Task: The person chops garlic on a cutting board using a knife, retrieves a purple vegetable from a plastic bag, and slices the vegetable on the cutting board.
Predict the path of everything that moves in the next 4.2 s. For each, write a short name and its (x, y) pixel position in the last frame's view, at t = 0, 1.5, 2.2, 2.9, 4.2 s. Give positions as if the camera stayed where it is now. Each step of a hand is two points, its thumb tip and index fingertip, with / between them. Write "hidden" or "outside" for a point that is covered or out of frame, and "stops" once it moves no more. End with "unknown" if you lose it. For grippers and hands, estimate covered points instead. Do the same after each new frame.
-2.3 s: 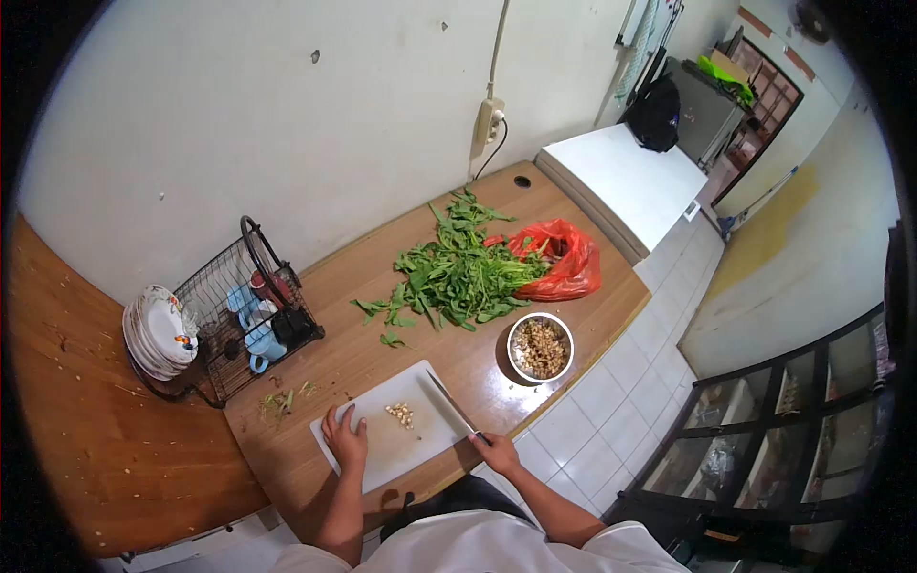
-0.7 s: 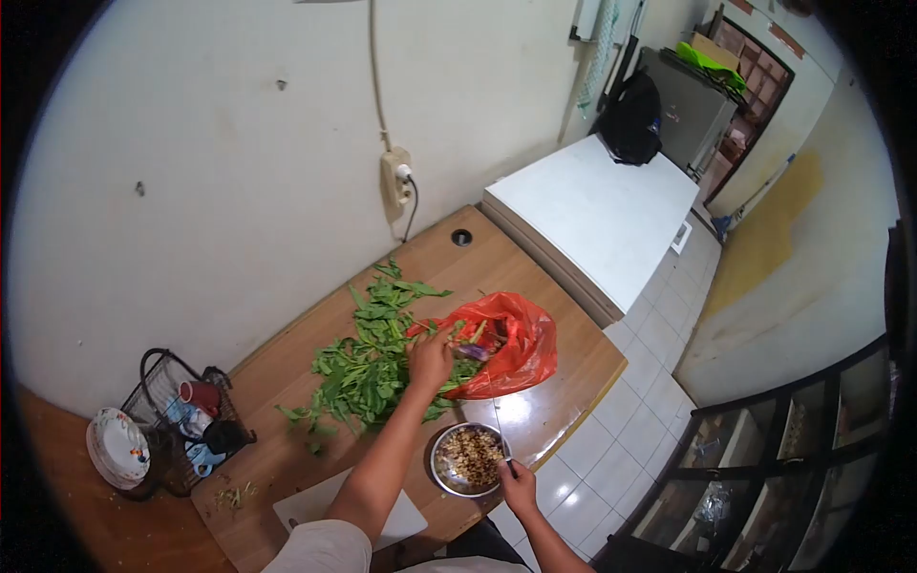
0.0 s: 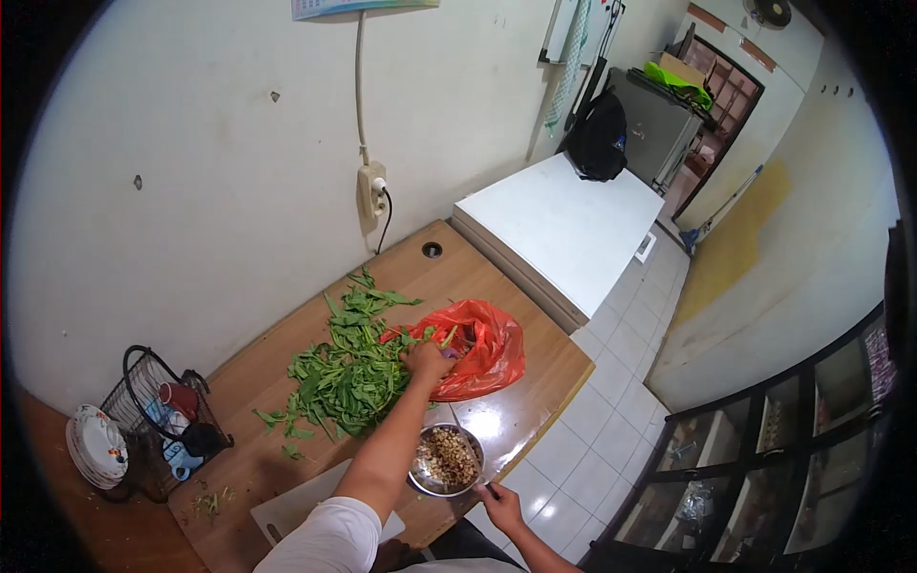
kitchen knife: (474, 461) (336, 548) (340, 565) (326, 553) (381, 562)
small purple eggplant: (449, 352) (291, 540) (294, 539) (294, 544) (276, 551)
left hand: (454, 361)/(436, 349) (299, 545)/(289, 533) (302, 537)/(286, 536) (307, 543)/(290, 535) (244, 537)/(228, 529)
right hand: (477, 487)/(482, 497) outside outside outside outside

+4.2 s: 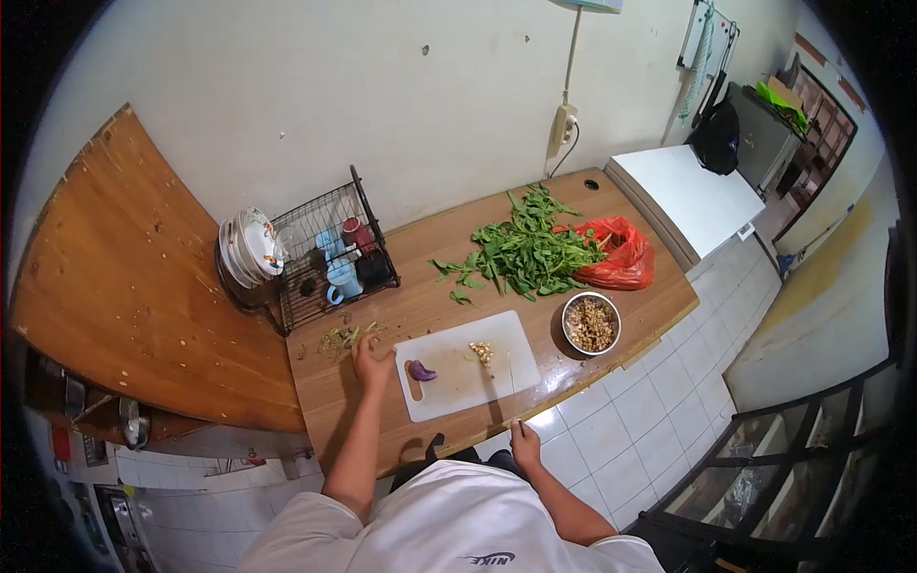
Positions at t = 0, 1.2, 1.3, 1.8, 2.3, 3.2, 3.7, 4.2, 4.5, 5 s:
kitchen knife: (516, 404) (468, 407) (466, 399) (461, 394) (455, 382) (463, 389) (460, 386) (474, 409) (468, 405) (461, 405)
small purple eggplant: (420, 372) (448, 369) (448, 370) (448, 367) (447, 365) (455, 371) stops
left hand: (392, 353)/(380, 341) (450, 379)/(441, 362) stops
right hand: (514, 421)/(508, 436) (479, 417)/(485, 425) (476, 417)/(483, 428) (469, 409)/(477, 422) (463, 397)/(471, 412) (471, 406)/(477, 418) (469, 404)/(472, 417) (487, 430)/(492, 448) (480, 425)/(484, 434) (471, 424)/(477, 435)

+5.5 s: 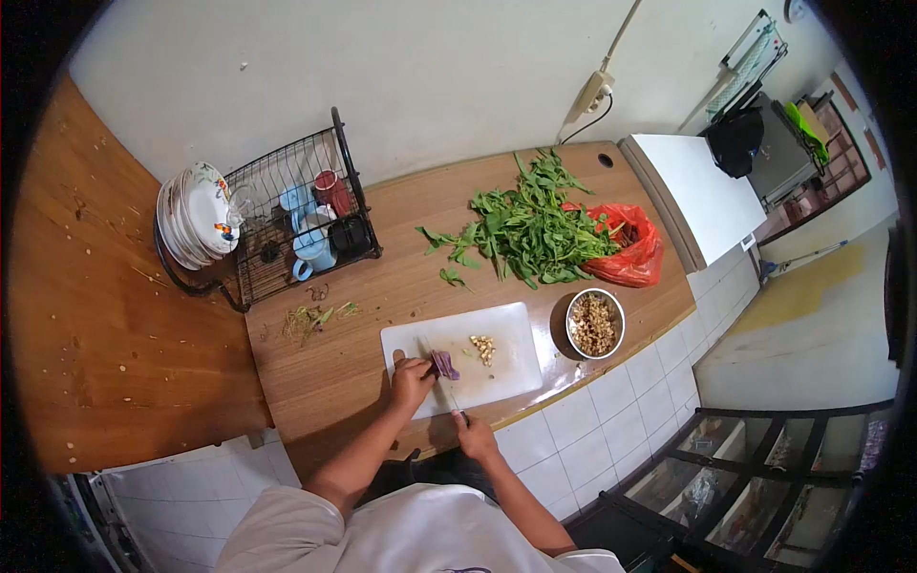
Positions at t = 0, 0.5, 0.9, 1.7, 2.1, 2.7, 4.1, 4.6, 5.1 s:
kitchen knife: (446, 388) (444, 366) (445, 370) (449, 395) (460, 420) (452, 411) (446, 386) (452, 413) (448, 391)
right hand: (454, 412)/(461, 422) (455, 395)/(459, 411) (453, 400)/(460, 412) (458, 416)/(462, 428) (470, 441)/(473, 457) (462, 433)/(467, 442) (449, 410)/(448, 421) (459, 435)/(463, 445) (452, 416)/(455, 420)

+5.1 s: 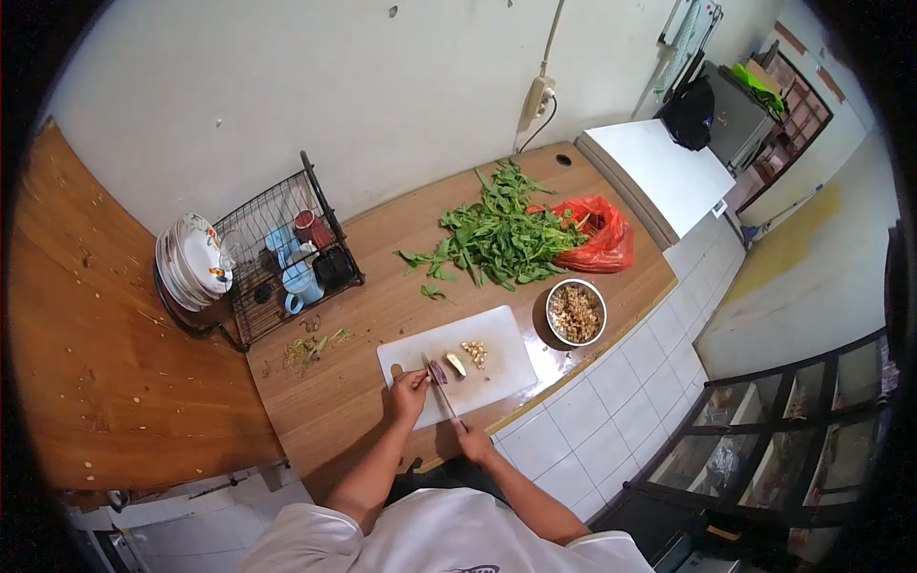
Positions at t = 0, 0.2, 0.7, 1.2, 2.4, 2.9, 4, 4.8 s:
kitchen knife: (446, 398) (452, 413) (461, 423) (488, 412) (463, 398) (461, 395) (455, 387) (446, 377)
small purple eggplant: (436, 372) (434, 374) (433, 372) (435, 373) (441, 361) (441, 355) (442, 357) (436, 348)
left hand: (429, 378)/(426, 371) (424, 382)/(421, 370) (437, 373)/(428, 362) (441, 379)/(435, 364) (444, 368)/(434, 372) (452, 369)/(445, 375) (445, 366)/(440, 353) (437, 357)/(435, 353)
right hand: (452, 421)/(457, 426) (466, 437)/(463, 456) (480, 457)/(490, 469) (492, 433)/(491, 447) (473, 424)/(475, 436) (468, 415)/(472, 432) (464, 414)/(462, 427) (450, 396)/(452, 416)

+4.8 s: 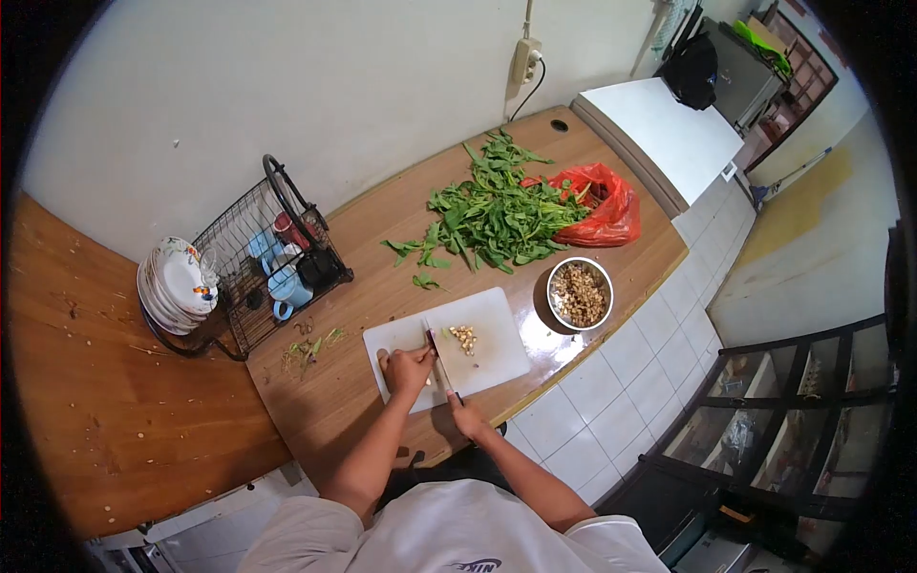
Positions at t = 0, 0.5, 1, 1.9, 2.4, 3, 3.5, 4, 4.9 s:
kitchen knife: (444, 371) (435, 357) (440, 384) (443, 391) (442, 387) (443, 373) (442, 380) (451, 396) (447, 389)
right hand: (449, 392)/(453, 410) (439, 381)/(445, 401) (445, 407)/(452, 417) (451, 418)/(453, 423) (447, 410)/(452, 418) (442, 394)/(452, 410) (446, 402)/(456, 412) (466, 431)/(469, 435) (455, 412)/(462, 420)

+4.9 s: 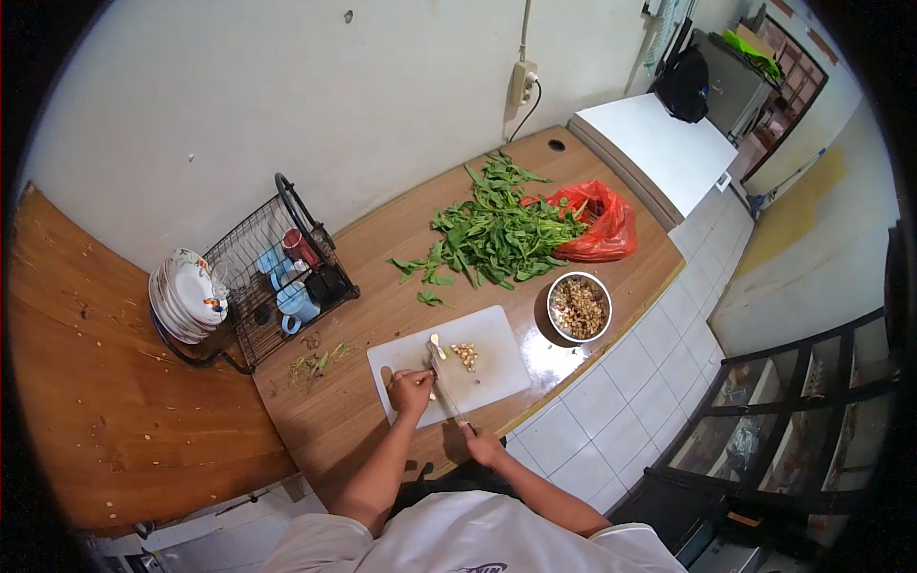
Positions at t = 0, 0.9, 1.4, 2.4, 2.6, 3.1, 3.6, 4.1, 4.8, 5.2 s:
kitchen knife: (451, 401) (461, 418) (469, 426) (464, 417) (464, 417) (472, 397) (490, 406) (486, 423) (476, 411) (481, 419)
small purple eggplant: (433, 367) (434, 370) (427, 375) (440, 386) (441, 385) (442, 390) (453, 388) (461, 392) stops
left hand: (430, 375)/(426, 373) (426, 373)/(424, 372) (421, 380)/(417, 378) (439, 398)/(434, 386) (436, 395)/(436, 389) (429, 383)/(419, 368) (454, 397)/(450, 384) stops
right hand: (459, 423)/(467, 432) (473, 441)/(481, 448) (492, 446)/(499, 458) (475, 430)/(486, 440) (475, 428)/(488, 438) (492, 430)/(494, 439) (506, 430)/(506, 448) (500, 441)/(503, 455) (485, 430)/(492, 442) (493, 441)/(501, 454)

